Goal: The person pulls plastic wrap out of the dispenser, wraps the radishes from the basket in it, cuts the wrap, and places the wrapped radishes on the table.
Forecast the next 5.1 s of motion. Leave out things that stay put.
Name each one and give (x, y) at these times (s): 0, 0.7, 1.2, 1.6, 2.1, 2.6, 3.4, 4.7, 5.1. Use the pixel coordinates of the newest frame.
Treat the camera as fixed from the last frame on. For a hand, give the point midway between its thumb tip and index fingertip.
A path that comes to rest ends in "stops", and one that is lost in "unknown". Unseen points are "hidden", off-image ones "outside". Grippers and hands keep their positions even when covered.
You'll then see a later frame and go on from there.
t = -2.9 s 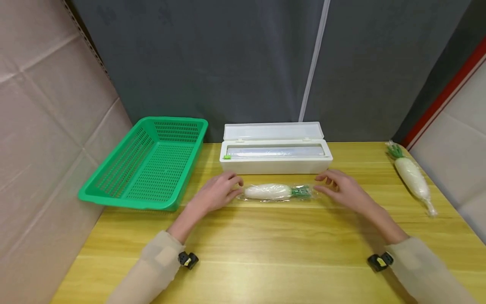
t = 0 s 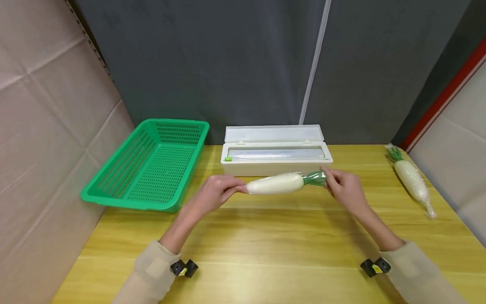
plastic-wrapped white radish with green top: (285, 182) (280, 178) (287, 175) (288, 176) (288, 177) (289, 174) (295, 162) (319, 149) (337, 144)
left hand: (245, 190) (240, 182) (242, 185) (248, 184) (267, 190) (274, 190) (291, 182) (286, 187) (275, 187)
right hand: (326, 180) (323, 177) (331, 169) (332, 166) (331, 163) (325, 154) (293, 171) (317, 158) (337, 151)

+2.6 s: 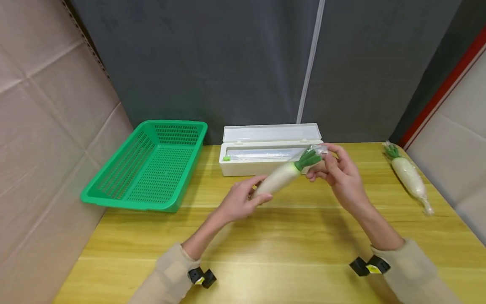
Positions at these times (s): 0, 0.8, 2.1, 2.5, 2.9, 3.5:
plastic-wrapped white radish with green top: (286, 173) (292, 161) (316, 147) (333, 143) (349, 147) (366, 154)
left hand: (272, 189) (288, 180) (284, 185) (273, 186) (262, 185) (247, 184)
right hand: (322, 152) (291, 170) (314, 157) (334, 150) (351, 148) (369, 153)

